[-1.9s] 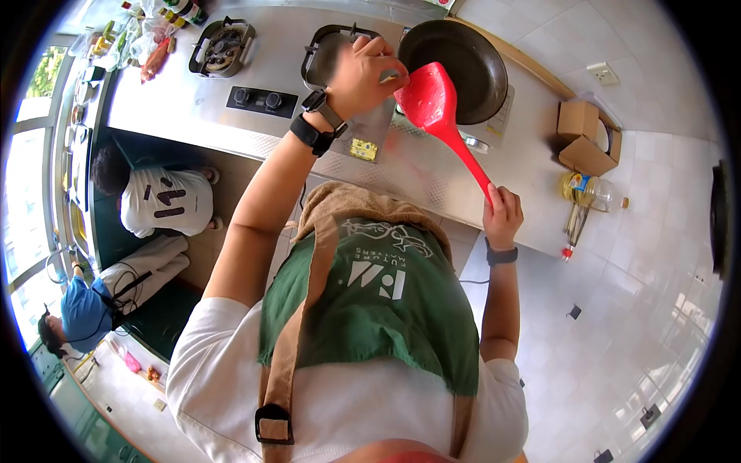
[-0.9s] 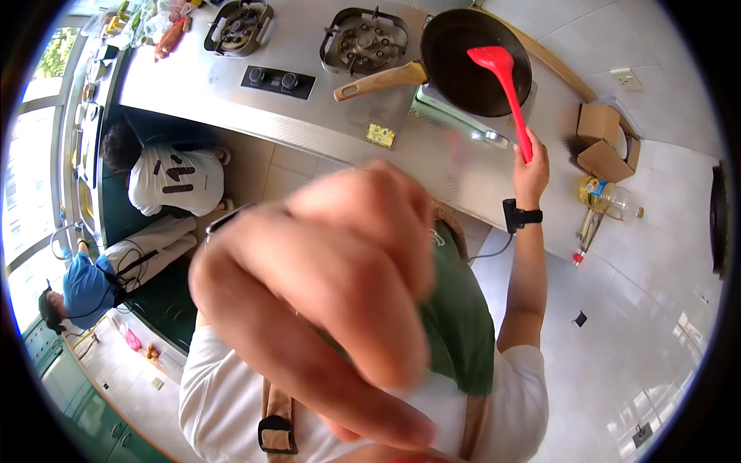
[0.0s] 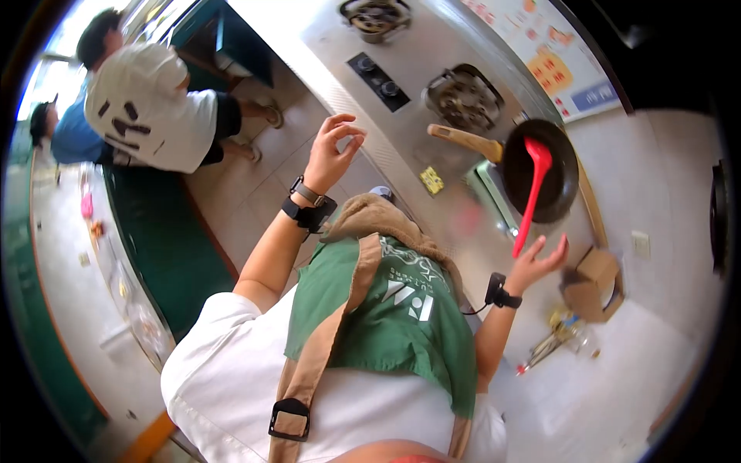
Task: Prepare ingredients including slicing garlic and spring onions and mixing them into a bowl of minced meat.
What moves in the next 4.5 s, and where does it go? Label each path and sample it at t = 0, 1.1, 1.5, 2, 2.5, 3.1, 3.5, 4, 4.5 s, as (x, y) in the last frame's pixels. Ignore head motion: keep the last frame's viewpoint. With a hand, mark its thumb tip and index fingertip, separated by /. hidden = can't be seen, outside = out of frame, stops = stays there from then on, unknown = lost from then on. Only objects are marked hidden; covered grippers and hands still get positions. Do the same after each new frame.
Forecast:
left hand: (364, 136)/(361, 132) (236, 218)/(239, 222) (196, 214)/(203, 218) (199, 194)/(207, 203) (198, 182)/(200, 188) (199, 149)/(189, 133) (205, 147)/(198, 134) (197, 130)/(198, 133) (168, 84)/(169, 87)
right hand: (545, 234)/(563, 233) (462, 199)/(470, 187) (361, 163)/(365, 147) (313, 107)/(314, 92) (282, 30)/(279, 20) (304, 31)/(297, 10) (307, 31)/(301, 15) (268, 27)/(263, 17) outside

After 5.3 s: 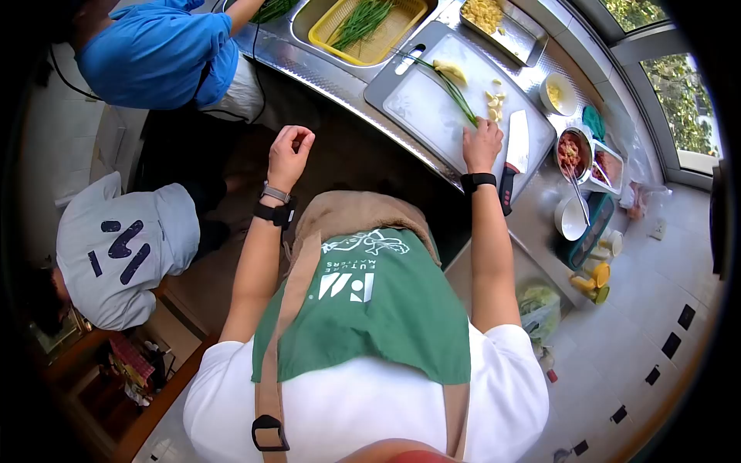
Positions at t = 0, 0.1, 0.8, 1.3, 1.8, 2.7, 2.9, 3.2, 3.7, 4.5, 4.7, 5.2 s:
small bunch of spring onions: (454, 93) (453, 85) (465, 71) (470, 68) (474, 69) (469, 75) (468, 74) (462, 77) (502, 40) stops
left hand: (312, 132)/(308, 131) (336, 100)/(332, 98) (421, 80)/(425, 75) (436, 86)/(442, 86) (446, 88)/(447, 84) (415, 72)/(419, 56) (414, 68)/(414, 59) (408, 62)/(403, 60) (449, 34)/(461, 45) (470, 48)/(474, 49) (502, 69)/(505, 71) (497, 72)/(501, 77)
right hand: (469, 126)/(478, 117) (469, 125)/(475, 120) (477, 136)/(479, 131) (478, 134)/(480, 129) (478, 128)/(481, 125) (480, 135)/(482, 132) (482, 136)/(484, 133) (478, 137)/(480, 132) (466, 66)/(470, 59) (556, 74)/(551, 74) (510, 65)/(506, 66) (499, 78)/(494, 79)

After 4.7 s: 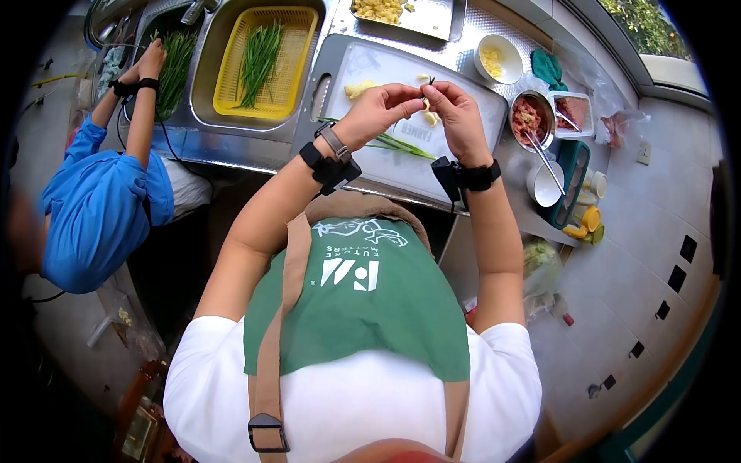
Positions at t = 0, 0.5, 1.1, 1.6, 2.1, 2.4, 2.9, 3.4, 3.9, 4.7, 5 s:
small bunch of spring onions: (394, 142) (394, 142) (394, 142) (412, 147) (426, 165) (430, 166) (430, 165) (425, 167) (422, 163) (408, 157) (406, 155)
kitchen knife with red and black handle: (466, 147) (466, 147) (466, 147) (466, 147) (477, 164) (446, 177) (444, 180) (443, 179) (438, 169) (420, 157) (419, 135)
left hand: (418, 101)/(425, 94) (415, 99)/(423, 99) (401, 94)/(408, 94) (396, 138)/(401, 129) (413, 155)/(413, 153) (419, 157)/(421, 153) (418, 156)/(421, 152) (416, 153)/(417, 151) (415, 148)/(416, 145) (400, 152)/(403, 145) (401, 149)/(405, 145)
right hand: (428, 87)/(423, 85) (420, 105)/(414, 105) (479, 63)/(476, 66) (494, 101)/(496, 100) (463, 195)/(478, 177) (443, 212)/(454, 196) (443, 212)/(451, 202) (441, 207)/(447, 203) (437, 197)/(445, 191) (422, 187)/(430, 179) (419, 163)/(426, 158)

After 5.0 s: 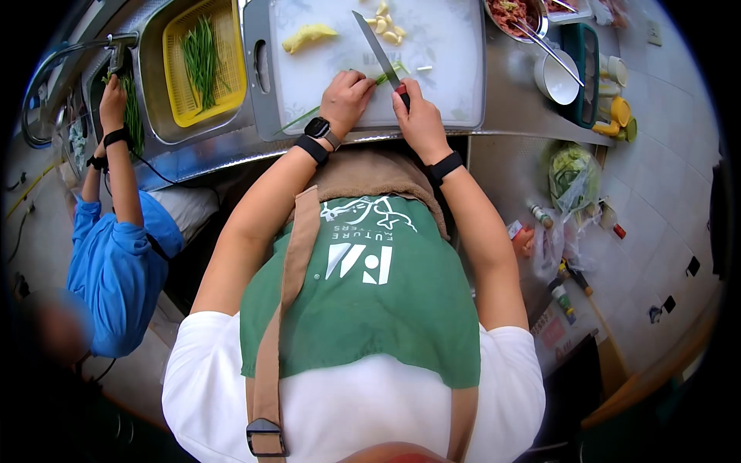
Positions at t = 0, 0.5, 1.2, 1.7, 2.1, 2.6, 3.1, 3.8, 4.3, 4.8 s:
kitchen knife with red and black handle: (383, 61) (388, 85) (373, 88) (387, 75) (369, 78) (375, 83) (380, 77) (377, 83) (362, 99) (356, 94)
left hand: (372, 84)/(373, 78) (369, 79)/(372, 71) (357, 86)/(357, 76) (368, 76)/(366, 71) (360, 84)/(359, 78) (364, 82)/(363, 80) (354, 84)/(353, 74) (353, 87)/(352, 84) (345, 98)/(343, 94) (332, 108)/(329, 101)
right hand: (395, 93)/(402, 84) (398, 117)/(405, 106) (384, 122)/(391, 110) (395, 113)/(405, 99) (381, 117)/(390, 106) (386, 115)/(395, 103) (390, 116)/(399, 104) (385, 121)/(395, 109) (379, 133)/(385, 123) (377, 132)/(383, 117)

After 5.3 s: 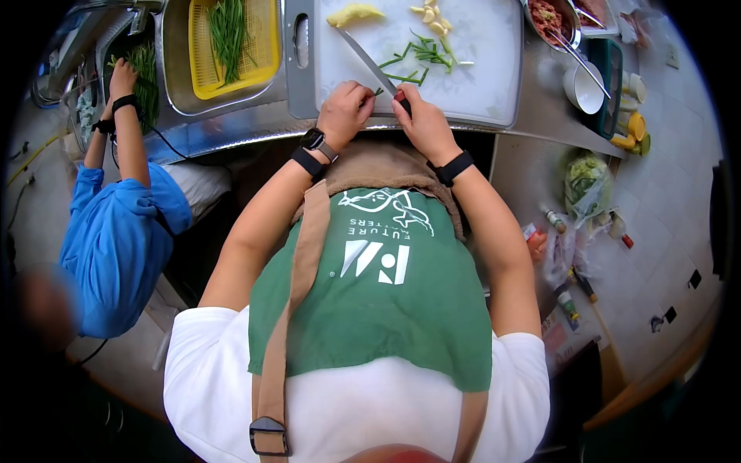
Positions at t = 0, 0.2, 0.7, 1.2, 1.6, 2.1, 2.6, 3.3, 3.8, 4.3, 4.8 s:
small bunch of spring onions: (399, 72) (397, 66) (415, 64) (437, 58) (432, 57) outside outside outside outside outside outside
kitchen knife with red and black handle: (375, 69) (424, 66) (495, 81) (486, 57) stops
left hand: (372, 97)/(370, 93) (375, 75)/(372, 73) (394, 83)/(395, 58) (418, 69)/(436, 34) (428, 56)/(434, 48) outside (425, 23)/(421, 18) (429, 81)/(423, 76) (459, 5)/(454, 5) (441, 51)/(432, 49) (463, 33)/(462, 31)
right hand: (394, 101)/(400, 92) (433, 106)/(442, 92) (482, 116)/(500, 99) (446, 77)/(467, 48) (433, 61)/(438, 55) outside (464, 37)/(464, 32) (457, 64)/(462, 59) outside outside outside

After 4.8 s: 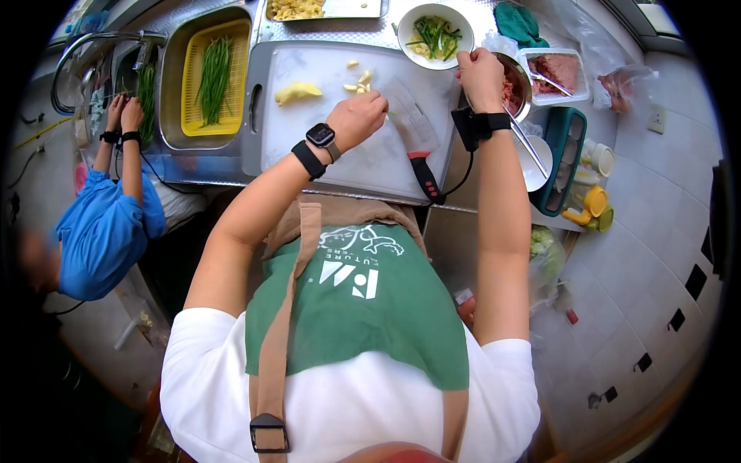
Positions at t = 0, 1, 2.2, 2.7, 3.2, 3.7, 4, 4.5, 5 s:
small bunch of spring onions: (435, 37) (438, 127) (429, 132) (366, 135) (189, 114) (108, 90) (113, 88) (116, 91) (121, 91)
white bowl with chopped ginger: (435, 36) (440, 132) (432, 136) (368, 136) (185, 110) (106, 88) (111, 86) (114, 89) (119, 90)
left hand: (382, 111)/(382, 109) (393, 49)/(393, 45) (382, 115)/(377, 112) (326, 134)/(308, 98) (169, 142)/(165, 118) (102, 99)/(103, 103) (108, 93)/(107, 105) (111, 96)/(109, 108) (117, 98)/(114, 106)
right hand: (462, 49)/(465, 63) (466, 145)/(467, 160) (457, 150)/(456, 162) (398, 142)/(403, 153) (253, 101)/(261, 106) (269, 107)/(276, 109) (282, 103)/(288, 104) (276, 91)/(281, 92) (271, 91)/(277, 94)

